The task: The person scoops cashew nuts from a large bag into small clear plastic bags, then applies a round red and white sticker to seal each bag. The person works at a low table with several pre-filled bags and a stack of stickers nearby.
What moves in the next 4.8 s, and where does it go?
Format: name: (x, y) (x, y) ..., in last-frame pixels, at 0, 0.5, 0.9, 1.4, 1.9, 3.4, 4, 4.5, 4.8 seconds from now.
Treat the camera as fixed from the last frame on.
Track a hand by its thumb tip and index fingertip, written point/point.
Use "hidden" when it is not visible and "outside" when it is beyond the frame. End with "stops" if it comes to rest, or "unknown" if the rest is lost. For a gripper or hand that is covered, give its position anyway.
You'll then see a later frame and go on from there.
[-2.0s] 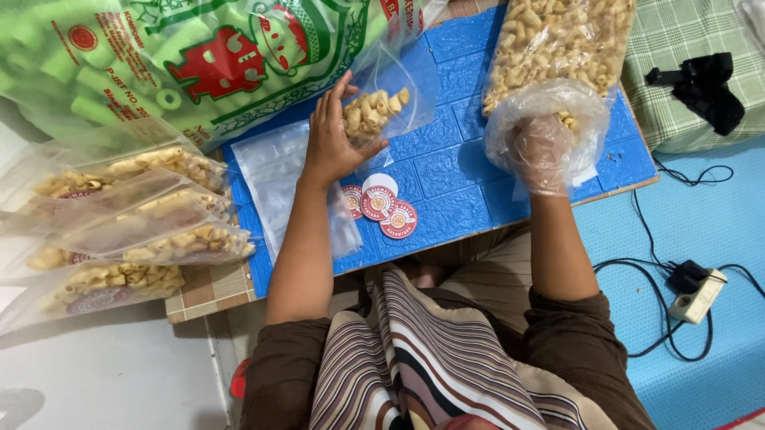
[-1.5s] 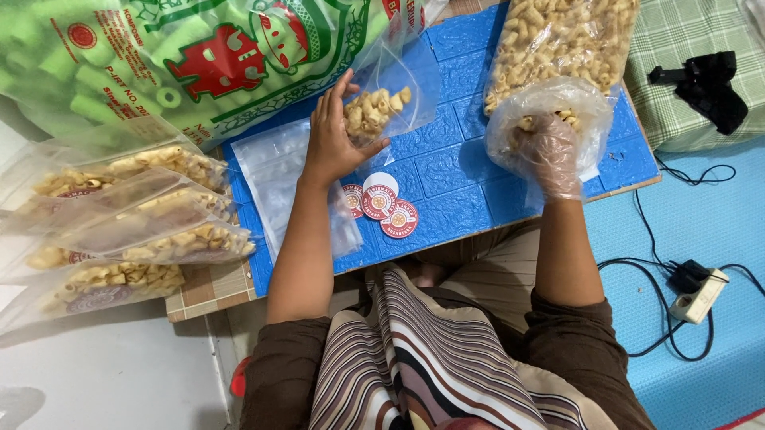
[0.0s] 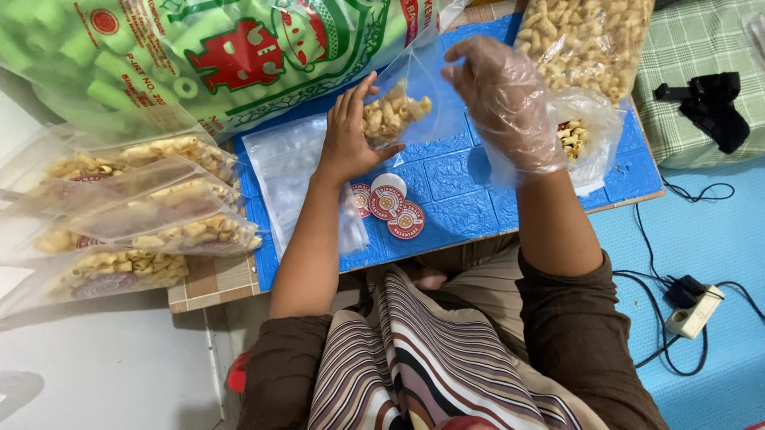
small clear zip bag of snacks: (398, 109) (400, 108) (398, 107) (353, 95) (352, 92) (384, 92) (379, 96) (351, 84) (314, 72)
left hand: (408, 147)/(373, 75) (407, 147)/(373, 76) (408, 146)/(370, 74) (370, 116)/(347, 71) (370, 115)/(341, 73) (400, 126)/(353, 64) (399, 130)/(346, 65) (385, 120)/(313, 64) (374, 112)/(278, 69)
right hand: (444, 68)/(453, 64) (457, 36)/(432, 45) (497, 53)/(471, 51) (567, 108)/(546, 118) (527, 150)/(539, 139) (535, 132)/(534, 145) (415, 8)/(399, 17) (453, 24)/(435, 33) (356, 137)/(356, 99)

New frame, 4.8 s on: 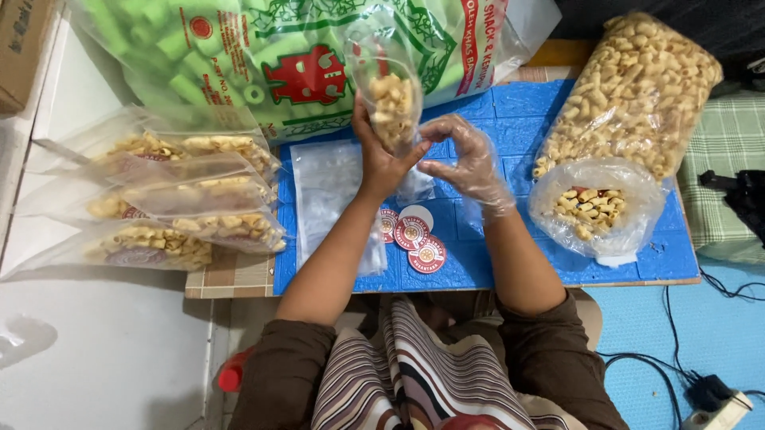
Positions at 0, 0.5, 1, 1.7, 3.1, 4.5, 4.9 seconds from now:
small clear zip bag of snacks: (391, 102) (431, 104) (426, 109) (421, 100) (406, 130) (439, 123) (517, 93)
left hand: (436, 146)/(360, 94) (435, 147)/(388, 91) (431, 147)/(414, 111) (435, 163)/(406, 97) (417, 140)/(395, 111) (430, 143)/(406, 92) (391, 116)/(386, 95)
right hand: (417, 165)/(424, 132) (459, 114)/(453, 117) (458, 115)/(456, 116) (455, 117)/(454, 121) (424, 143)/(431, 120) (475, 114)/(467, 116) (553, 104)/(541, 99)

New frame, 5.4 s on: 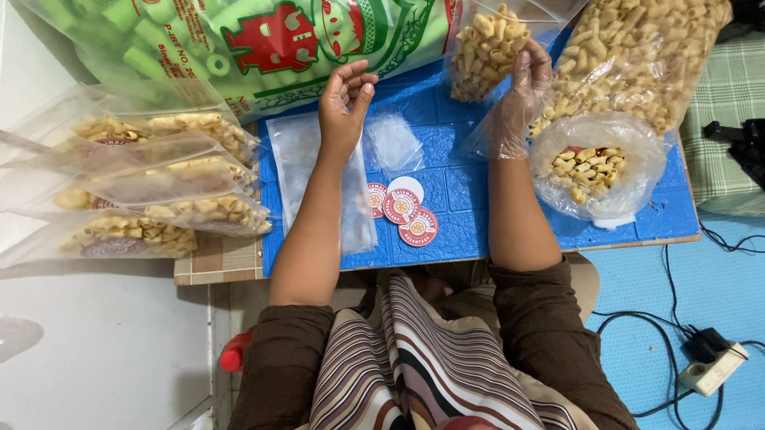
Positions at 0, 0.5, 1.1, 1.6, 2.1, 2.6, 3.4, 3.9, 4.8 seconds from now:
round red and white sticker: (400, 205) (400, 205) (400, 205) (395, 210) (406, 131) (399, 104) (426, 81) stops
left hand: (371, 86)/(365, 64) (372, 86)/(365, 66) (407, 190)/(427, 153) (396, 201)/(416, 184) (396, 127)/(391, 106) (389, 98)/(374, 78) (398, 149)/(390, 110) (399, 151)/(393, 112) (392, 125)/(390, 117)
right hand: (523, 55)/(523, 46) (524, 63)/(539, 41) (505, 81)/(503, 80) (481, 87)/(466, 86) (465, 81)/(453, 83) (408, 110)/(411, 102) (442, 77)/(445, 78) stops

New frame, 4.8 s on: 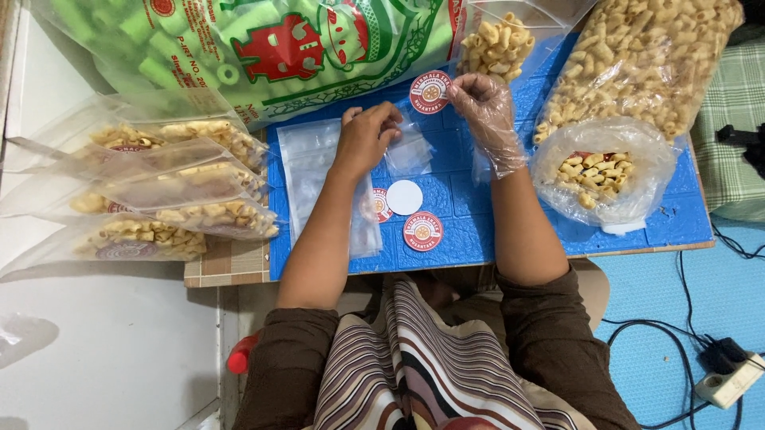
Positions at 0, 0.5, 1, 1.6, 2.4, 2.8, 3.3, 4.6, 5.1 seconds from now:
tiny clear plastic sleeve: (406, 143) (409, 137) (405, 123) (392, 100) (396, 105) (397, 108) (399, 107) (402, 115) (401, 115)
left hand: (398, 134)/(396, 126) (391, 132)/(393, 126) (394, 109)/(396, 96) (377, 91)/(373, 77) (387, 99)/(383, 90) (390, 103)/(386, 97) (393, 105)/(389, 101) (394, 109)/(394, 101) (393, 110)/(398, 106)

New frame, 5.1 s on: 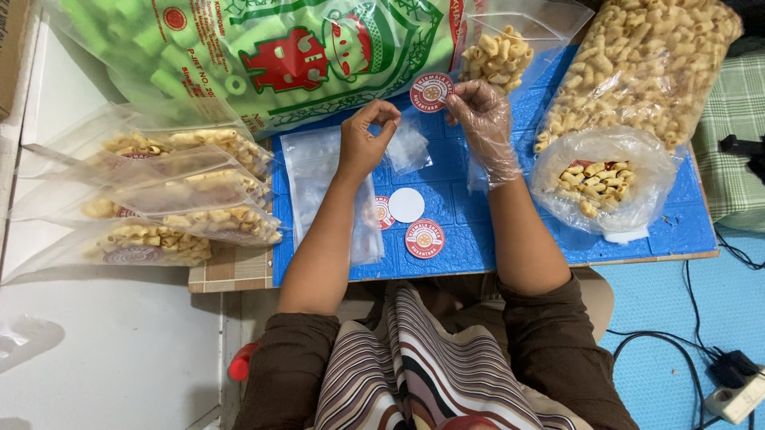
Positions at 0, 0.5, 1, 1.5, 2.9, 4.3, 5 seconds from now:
tiny clear plastic sleeve: (404, 124) (404, 124) (403, 123) (403, 122) (386, 116) stops
left hand: (396, 119)/(401, 116) (396, 118)/(396, 111) (398, 121)/(396, 111) (397, 118)/(397, 111) (367, 103)/(368, 87) (378, 104)/(375, 100) (382, 106)/(374, 106)

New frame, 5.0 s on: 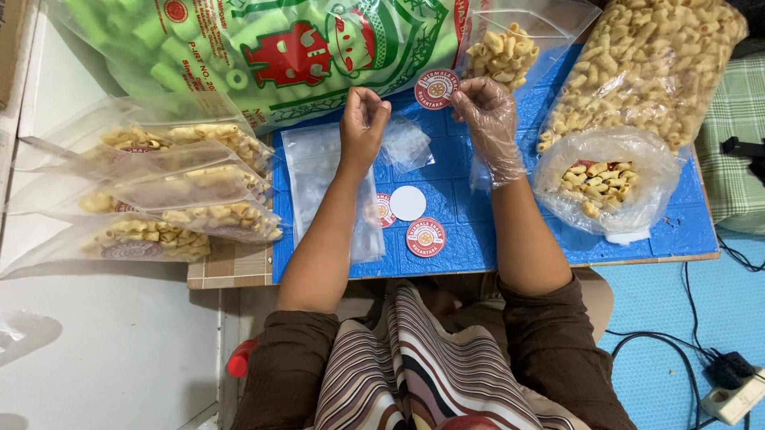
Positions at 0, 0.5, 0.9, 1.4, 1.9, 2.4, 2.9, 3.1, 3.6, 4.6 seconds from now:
left hand: (386, 103)/(378, 103) (386, 105)/(377, 103) (391, 103)/(387, 95) (386, 100)/(383, 101) (382, 102)/(387, 93) (383, 96)/(377, 104) (386, 100)/(385, 99) (385, 99)/(386, 99) (385, 99)/(380, 94) (395, 112)/(395, 94)

